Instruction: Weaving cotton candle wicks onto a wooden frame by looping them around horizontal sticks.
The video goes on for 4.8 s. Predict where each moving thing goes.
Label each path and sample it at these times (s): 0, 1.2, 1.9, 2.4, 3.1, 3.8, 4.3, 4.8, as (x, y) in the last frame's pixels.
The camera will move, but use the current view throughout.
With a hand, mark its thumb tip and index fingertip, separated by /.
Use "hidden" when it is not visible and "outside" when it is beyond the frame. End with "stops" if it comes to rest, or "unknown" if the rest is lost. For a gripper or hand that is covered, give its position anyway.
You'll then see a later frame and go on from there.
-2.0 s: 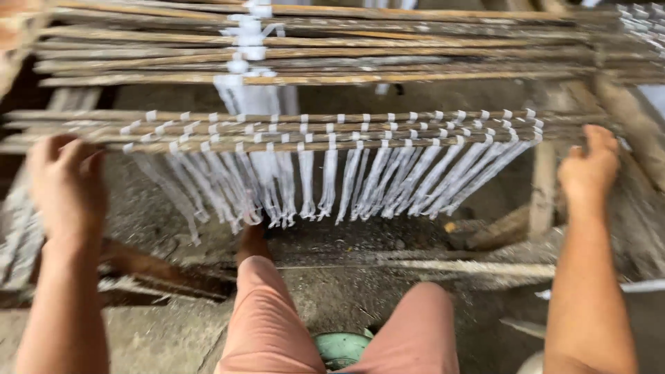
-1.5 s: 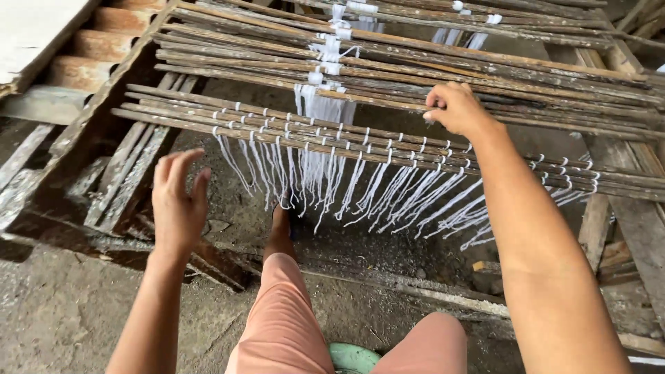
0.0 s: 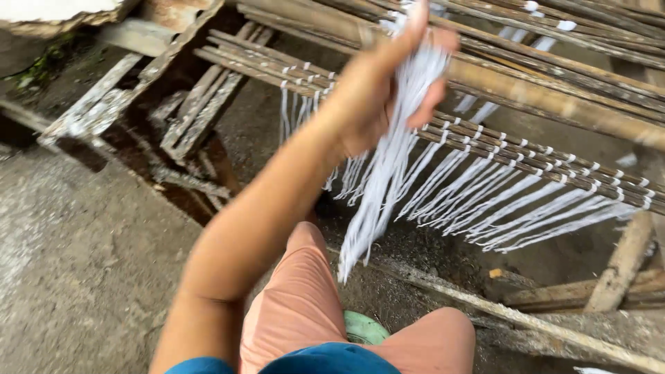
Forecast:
long light brown wooden stick: (473, 80) (416, 157) (407, 162) stops
bundle of white cotton wicks: (400, 135) (386, 197) (381, 176) (377, 175) (378, 176) (378, 177) (365, 172) (348, 169)
left hand: (417, 15)/(458, 48) (420, 152)/(426, 180) (398, 168)/(401, 169) (393, 155)/(391, 158) (396, 168)/(394, 169) (389, 172)/(387, 173) (386, 175)/(390, 175) (384, 172)/(394, 174)
right hand: (625, 165)/(623, 143) (528, 192)/(538, 189) (402, 169)/(402, 163) (425, 169)/(424, 166) (406, 173)/(408, 164) (436, 170)/(433, 168) (430, 169)/(411, 172) (577, 220)/(555, 224)

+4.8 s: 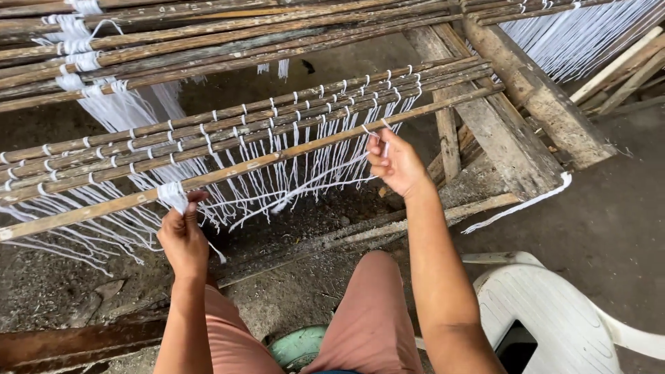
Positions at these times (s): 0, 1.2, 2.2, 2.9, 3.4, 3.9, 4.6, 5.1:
left hand: (192, 202)/(205, 196) (196, 201)/(207, 191) (179, 202)/(192, 201) (177, 204)/(187, 200) (171, 201)/(185, 206) (178, 200)/(192, 216) (179, 200)/(194, 210) (181, 203)/(189, 202)
right hand: (384, 128)/(372, 141) (365, 187)/(361, 205) (221, 183)/(220, 182) (218, 178)/(216, 169) (251, 164)/(254, 166) (210, 198)/(198, 192) (242, 263)/(233, 259) (257, 167)/(245, 178)

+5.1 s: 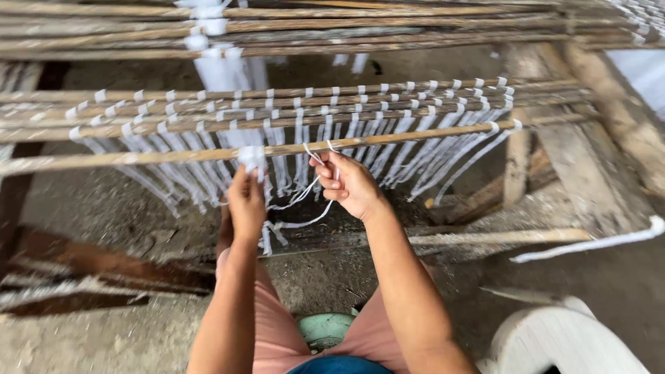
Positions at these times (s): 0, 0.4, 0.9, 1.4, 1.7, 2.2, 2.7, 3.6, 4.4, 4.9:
bundle of white cotton wicks: (253, 171) (248, 170) (247, 172) (256, 167) (253, 167) (255, 168) (243, 166) (231, 172) (242, 172) (237, 170)
left hand: (254, 171)/(261, 171) (250, 170)/(263, 177) (249, 173)/(261, 182) (255, 170)/(258, 170) (253, 172)/(256, 170) (255, 173)/(255, 173) (238, 165)/(241, 169) (235, 165)/(247, 185) (235, 180)/(240, 175) (230, 175)/(238, 173)
right hand: (330, 151)/(316, 159) (448, 137)/(429, 149) (455, 137)/(436, 148) (322, 267)/(328, 270) (258, 170)/(259, 167) (263, 169)/(265, 161) (296, 153)/(293, 147) (412, 141)/(392, 153) (378, 197)/(373, 208) (276, 201)/(282, 215)

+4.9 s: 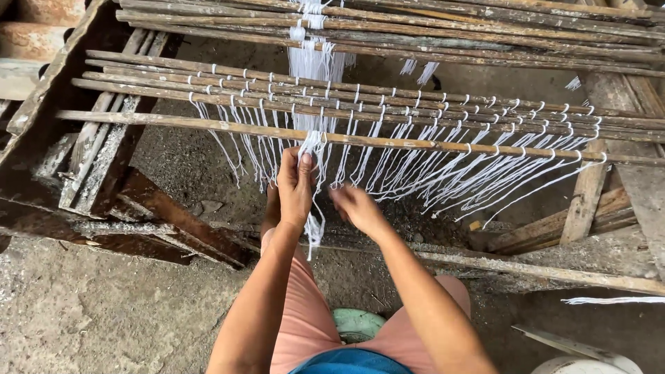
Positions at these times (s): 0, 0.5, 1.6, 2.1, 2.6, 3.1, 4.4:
left hand: (304, 157)/(310, 157) (302, 153)/(313, 157) (306, 141)/(317, 145) (310, 144)/(321, 150) (309, 142)/(320, 148) (301, 148)/(312, 153) (309, 151)/(313, 153)
right hand: (333, 191)/(335, 206) (341, 152)/(343, 146) (372, 145)/(355, 150) (432, 148)/(407, 153) (372, 211)/(369, 222) (326, 173)/(324, 168) (318, 159)/(317, 144)

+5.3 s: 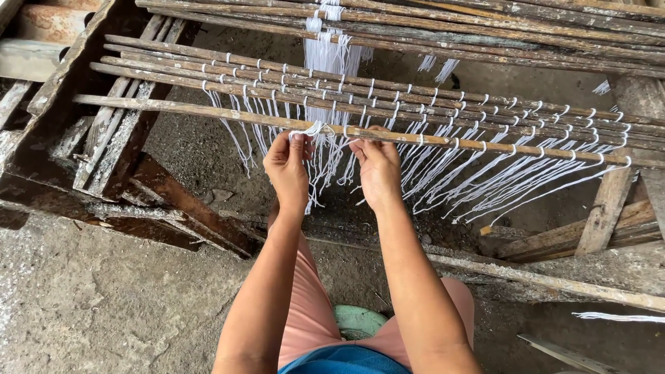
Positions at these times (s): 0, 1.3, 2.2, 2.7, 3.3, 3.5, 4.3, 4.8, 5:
bundle of white cotton wicks: (310, 141) (313, 143) (300, 140) (303, 141) (306, 142) (305, 139) (298, 141) (286, 137) (273, 136)
left hand: (297, 135)/(307, 137) (311, 142)/(317, 145) (296, 136)/(303, 132) (304, 140)/(313, 139) (307, 141)/(316, 140) (305, 143)/(311, 138) (282, 136)/(287, 141) (266, 141)/(274, 144) (258, 140)/(265, 142)
right hand: (366, 138)/(369, 133) (327, 155)/(327, 142) (347, 141)/(332, 147) (379, 142)/(363, 147) (340, 198)/(339, 205) (340, 262)/(351, 263) (316, 138)/(315, 136) stops

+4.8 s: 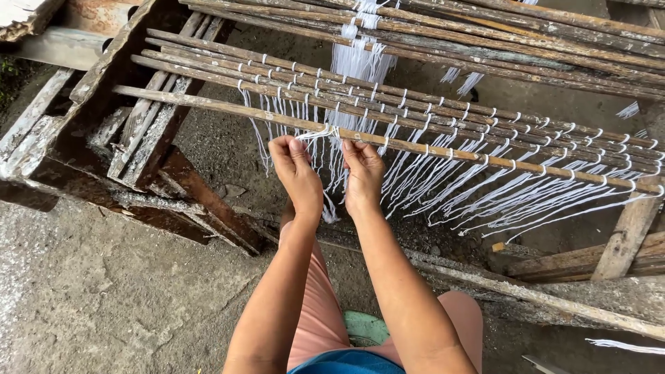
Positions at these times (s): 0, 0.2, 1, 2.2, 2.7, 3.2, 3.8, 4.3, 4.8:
bundle of white cotton wicks: (310, 139) (297, 138) (285, 137) (292, 140) (291, 142) (278, 137) (262, 136) (252, 135) (256, 139)
left hand: (290, 142)/(298, 146) (282, 141)/(289, 143) (275, 141)/(280, 142) (314, 131)/(313, 137) (315, 133)/(314, 134) (280, 132)/(287, 134) (255, 142)/(259, 144) (240, 136)/(250, 141) (250, 148)/(254, 151)
right hand: (343, 142)/(345, 144) (341, 142)/(342, 141) (344, 147)/(348, 147) (349, 145)/(345, 142) (364, 151)/(360, 148) (345, 194)/(334, 201) (284, 170)/(282, 184) (293, 143)/(282, 143) (306, 197)/(300, 205)

